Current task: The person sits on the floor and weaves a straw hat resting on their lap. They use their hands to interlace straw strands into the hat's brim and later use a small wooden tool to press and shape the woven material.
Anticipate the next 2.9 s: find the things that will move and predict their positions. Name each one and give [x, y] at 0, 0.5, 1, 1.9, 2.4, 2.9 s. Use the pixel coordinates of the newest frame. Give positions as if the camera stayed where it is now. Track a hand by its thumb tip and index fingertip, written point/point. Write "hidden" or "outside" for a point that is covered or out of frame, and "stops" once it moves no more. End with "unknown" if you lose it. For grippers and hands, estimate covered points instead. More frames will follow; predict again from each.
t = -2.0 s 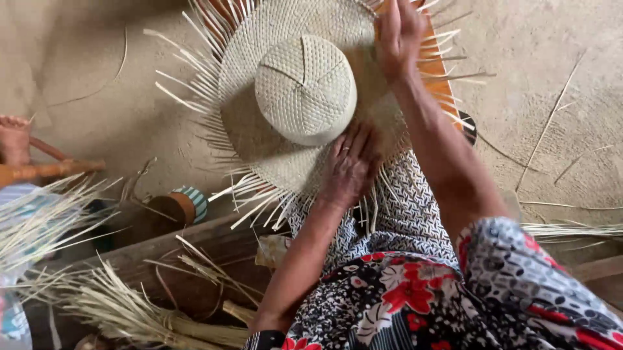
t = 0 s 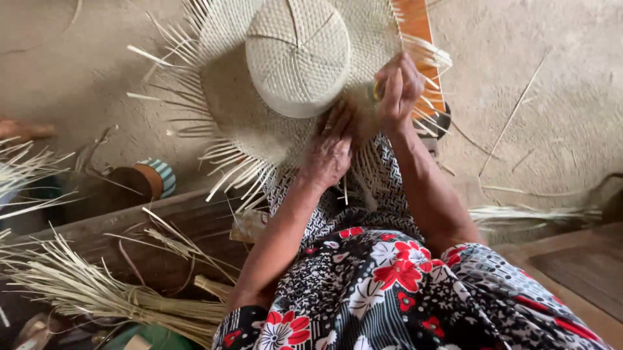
small yellow-green pressing tool: [378, 90] [369, 41] [381, 22] [379, 85] [370, 22] [380, 22]
left hand: [348, 141]/[358, 114] [361, 134]/[360, 109] [363, 137]/[363, 112] [347, 147]/[359, 122] [368, 143]/[365, 115] [367, 142]/[365, 114]
right hand: [398, 70]/[377, 81] [395, 3]/[388, 27] outside/[392, 9] [402, 66]/[381, 78] outside/[394, 6] outside/[403, 12]

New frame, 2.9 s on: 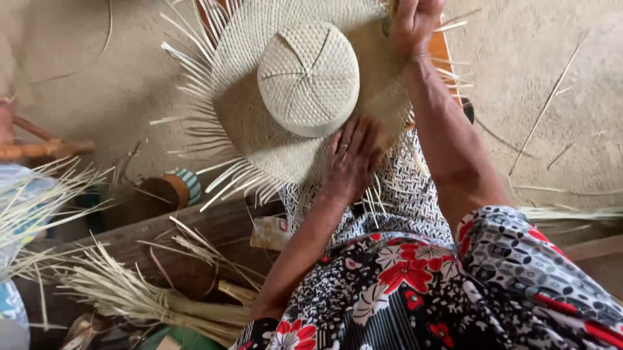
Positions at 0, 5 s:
woven straw hat: [309, 80] [293, 68]
small yellow-green pressing tool: [388, 25] [368, 14]
left hand: [381, 150]/[377, 121] [352, 147]/[339, 114]
right hand: outside/[412, 13] outside

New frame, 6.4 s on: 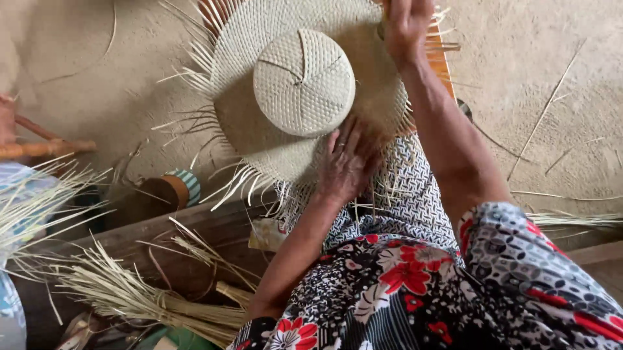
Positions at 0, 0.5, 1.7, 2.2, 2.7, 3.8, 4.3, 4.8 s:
woven straw hat: [305, 83] [308, 81] [308, 77] [297, 80] [303, 78] [308, 67] [300, 79] [305, 74]
small yellow-green pressing tool: [383, 29] [378, 16] [385, 45] [392, 81] [383, 21] outside [388, 95] [385, 38]
left hand: [380, 159]/[380, 132] [358, 150]/[370, 134] [388, 155]/[387, 135] [381, 155]/[373, 127] [391, 159]/[391, 125] [386, 160]/[387, 131] [368, 156]/[380, 126] [382, 158]/[384, 130]
right hand: [404, 10]/[403, 31] outside [395, 16]/[394, 30] [417, 60]/[396, 69] outside/[394, 12] outside [413, 68]/[394, 83] [404, 7]/[391, 30]

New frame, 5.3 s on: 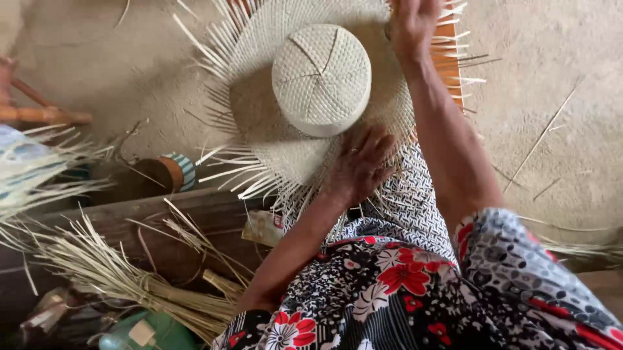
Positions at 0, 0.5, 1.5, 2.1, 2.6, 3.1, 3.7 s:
woven straw hat: [321, 82] [324, 77] [321, 81] [327, 84] [323, 99] [325, 124] [336, 117]
small yellow-green pressing tool: [385, 28] [369, 6] [403, 99] [395, 96] [501, 92] [466, 208] [454, 144]
left hand: [390, 170]/[395, 140] [385, 167]/[385, 136] [381, 171]/[380, 149] [385, 175]/[387, 146] [290, 167]/[276, 155] [267, 164]/[265, 172] [271, 150]/[267, 151]

